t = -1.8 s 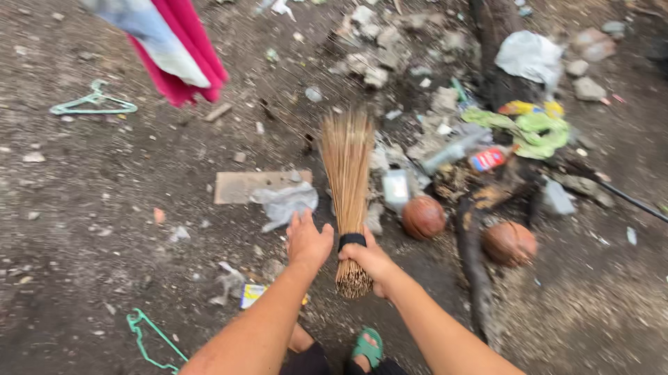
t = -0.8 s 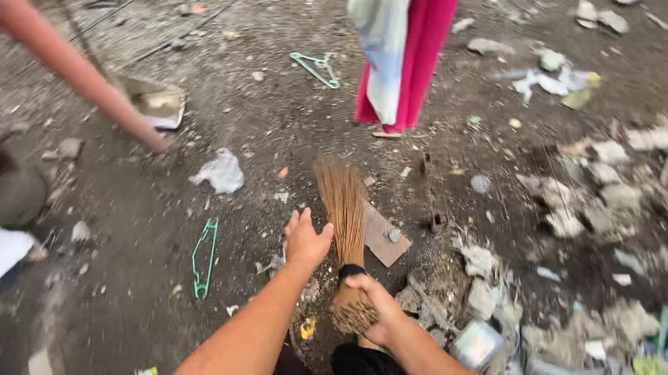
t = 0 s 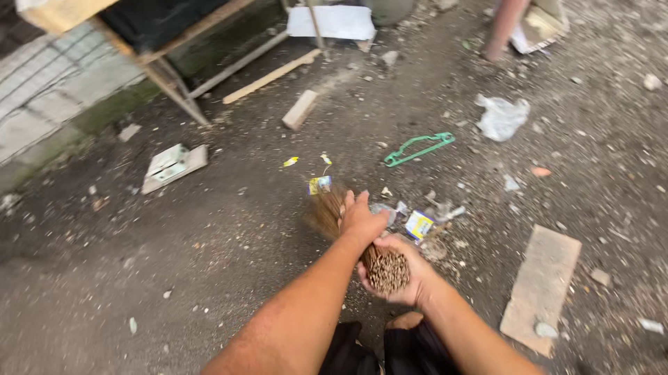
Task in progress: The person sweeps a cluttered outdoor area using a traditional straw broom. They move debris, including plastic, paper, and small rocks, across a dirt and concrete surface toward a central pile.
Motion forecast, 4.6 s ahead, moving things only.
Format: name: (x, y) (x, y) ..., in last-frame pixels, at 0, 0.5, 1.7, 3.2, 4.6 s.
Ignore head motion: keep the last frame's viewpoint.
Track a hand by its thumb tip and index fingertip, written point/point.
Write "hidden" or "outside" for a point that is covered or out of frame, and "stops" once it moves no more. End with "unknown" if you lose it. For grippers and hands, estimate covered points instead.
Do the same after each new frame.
straw broom: (360, 245) (375, 221) (389, 226) (285, 222) (317, 138)
left hand: (387, 211)/(364, 190) (289, 240)/(269, 227) (299, 269)/(263, 276) (279, 187)/(253, 199) (244, 169)/(220, 188)
right hand: (381, 239)/(365, 250) (346, 254)/(341, 258) (368, 230)/(358, 235) (290, 206)/(285, 220) (289, 143)/(277, 151)

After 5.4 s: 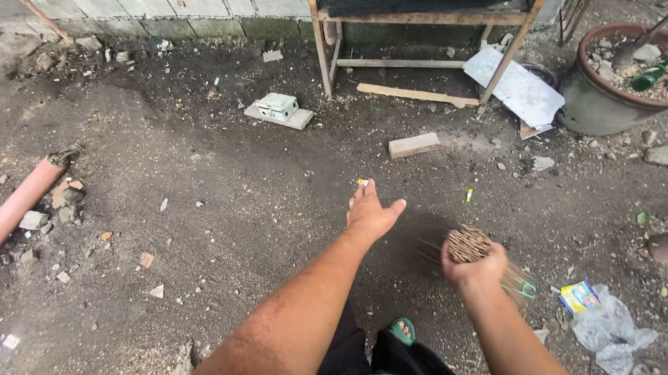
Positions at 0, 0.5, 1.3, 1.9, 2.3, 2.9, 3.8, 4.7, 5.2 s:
straw broom: (470, 250) (489, 261) (519, 308) (468, 256) (558, 353) outside outside outside outside
green plastic hanger: (519, 285) (455, 298) (455, 298) (455, 298) (455, 298) (455, 298) (455, 298) hidden hidden
left hand: (403, 207)/(366, 182) (405, 201)/(375, 178) (422, 231)/(402, 202) (446, 236)/(419, 211) (503, 261)/(475, 226) outside/(648, 268) outside outside outside
right hand: (489, 245)/(472, 231) (474, 236)/(459, 225) (569, 322)/(554, 294) (491, 260)/(466, 250) (585, 361)/(573, 345) outside outside outside outside

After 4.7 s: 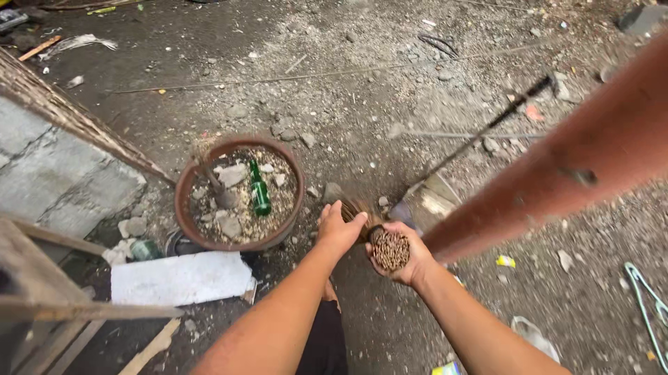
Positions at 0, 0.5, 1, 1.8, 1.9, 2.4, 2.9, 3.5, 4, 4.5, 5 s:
straw broom: (376, 235) (357, 163) (376, 96) (263, 28) (261, 21) outside outside (122, 6) outside outside outside
left hand: (363, 218)/(335, 203) (355, 153)/(332, 145) (332, 83)/(310, 89) (241, 9)/(225, 20) (229, 4)/(212, 16) outside outside/(120, 12) outside/(76, 11) outside/(59, 13) outside/(54, 12) outside/(47, 12)
right hand: (384, 226)/(376, 234) (369, 166)/(356, 171) (391, 79)/(381, 84) (271, 15)/(263, 26) (274, 5)/(267, 14) outside/(196, 3) outside outside/(128, 8) outside outside outside

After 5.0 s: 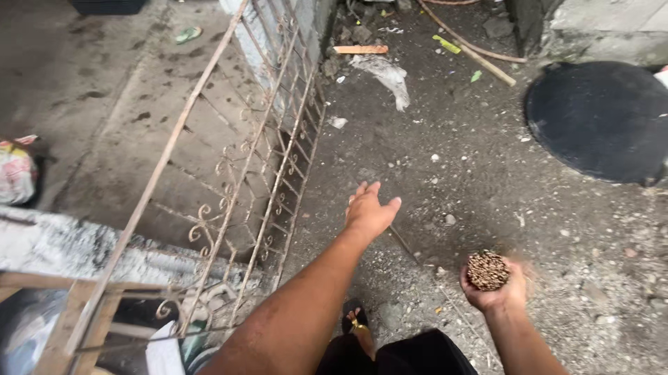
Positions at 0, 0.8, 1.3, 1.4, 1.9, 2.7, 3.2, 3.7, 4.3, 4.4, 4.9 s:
straw broom: (487, 269) (425, 215) (424, 169) (424, 169) (426, 136) (454, 100) (436, 81) (405, 57) (434, 59) (423, 56) (428, 34)
crushed clear plastic bottle: hidden (468, 27) (468, 27) (468, 27) (468, 27) (468, 27) (468, 27) (468, 27) (435, 18) (430, 17) outside
left hand: (397, 206)/(374, 186) (402, 166)/(387, 150) (419, 140)/(410, 127) (420, 134)/(412, 121) (425, 117)/(417, 105) (454, 80)/(436, 76) (417, 61)/(395, 66) (396, 59)/(375, 64) (411, 34)/(385, 38) (408, 35)/(383, 39) (404, 32)/(381, 34)
right hand: (500, 260)/(485, 250) (446, 211)/(435, 207) (440, 170)/(427, 170) (433, 174)/(425, 175) (442, 138)/(431, 138) (469, 101)/(457, 112) (446, 74)/(439, 86) (415, 58)/(413, 68) (431, 61)/(433, 69) (425, 54)/(427, 61) (433, 37)/(434, 46)

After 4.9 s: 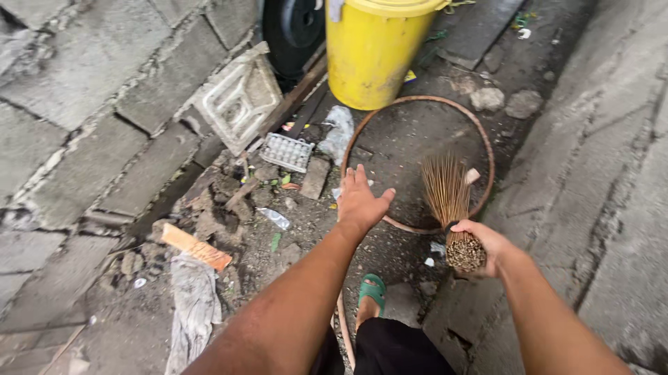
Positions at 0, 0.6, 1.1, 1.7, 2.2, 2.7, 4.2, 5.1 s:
straw broom: (452, 208) (405, 172) (378, 178) (392, 157) (337, 154) (361, 134) (409, 86) (385, 83)
crushed clear plastic bottle: (350, 220) (309, 190) (225, 170) stops
left hand: (391, 194)/(355, 165) (377, 163)/(338, 145) (353, 145)/(321, 131) (366, 139)/(337, 130) (327, 147)/(297, 147) (352, 147)/(326, 145) (351, 117)/(323, 123) (359, 84)/(332, 92)
right hand: (451, 228)/(446, 240) (419, 193)/(425, 186) (405, 191)/(400, 200) (437, 150)/(438, 169) (356, 147)/(362, 163) (379, 135)/(381, 145) (447, 60)/(438, 74) (416, 79)/(424, 97)

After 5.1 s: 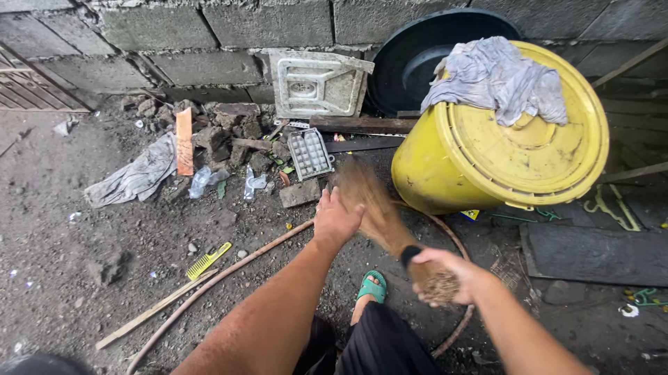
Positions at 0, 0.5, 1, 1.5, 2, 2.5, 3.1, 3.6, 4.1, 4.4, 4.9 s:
straw broom: (388, 229) (388, 212) (365, 219) (334, 188) (320, 160) (254, 128) (256, 113) (209, 97) (150, 101) (123, 111) (82, 102)
crushed clear plastic bottle: (199, 182) (199, 182) (199, 182) (199, 182) (199, 182) (199, 182) (199, 182) (122, 139) (41, 93) (36, 95) hidden
crumpled clear plastic wrap: hidden hidden hidden hidden hidden (214, 167) (193, 176) (193, 176) (193, 176) (176, 136) (71, 126)
left hand: (361, 209)/(333, 188) (346, 196)/(318, 179) (311, 197)/(284, 181) (286, 163)/(259, 152) (287, 138)/(261, 129) (253, 100)/(228, 97) (228, 96)/(199, 98) (203, 94)/(178, 97) (157, 102)/(139, 112) (122, 101)/(107, 115) (92, 111)/(83, 127)
right hand: (418, 259)/(414, 278) (415, 236)/(413, 254) (417, 235)/(411, 251) (349, 193)/(346, 212) (320, 185)/(337, 169) (280, 142)/(283, 140) (273, 124)/(287, 126) (242, 95)/(245, 108) (182, 91)/(197, 99) (114, 101)/(116, 113) (78, 99)/(83, 108)

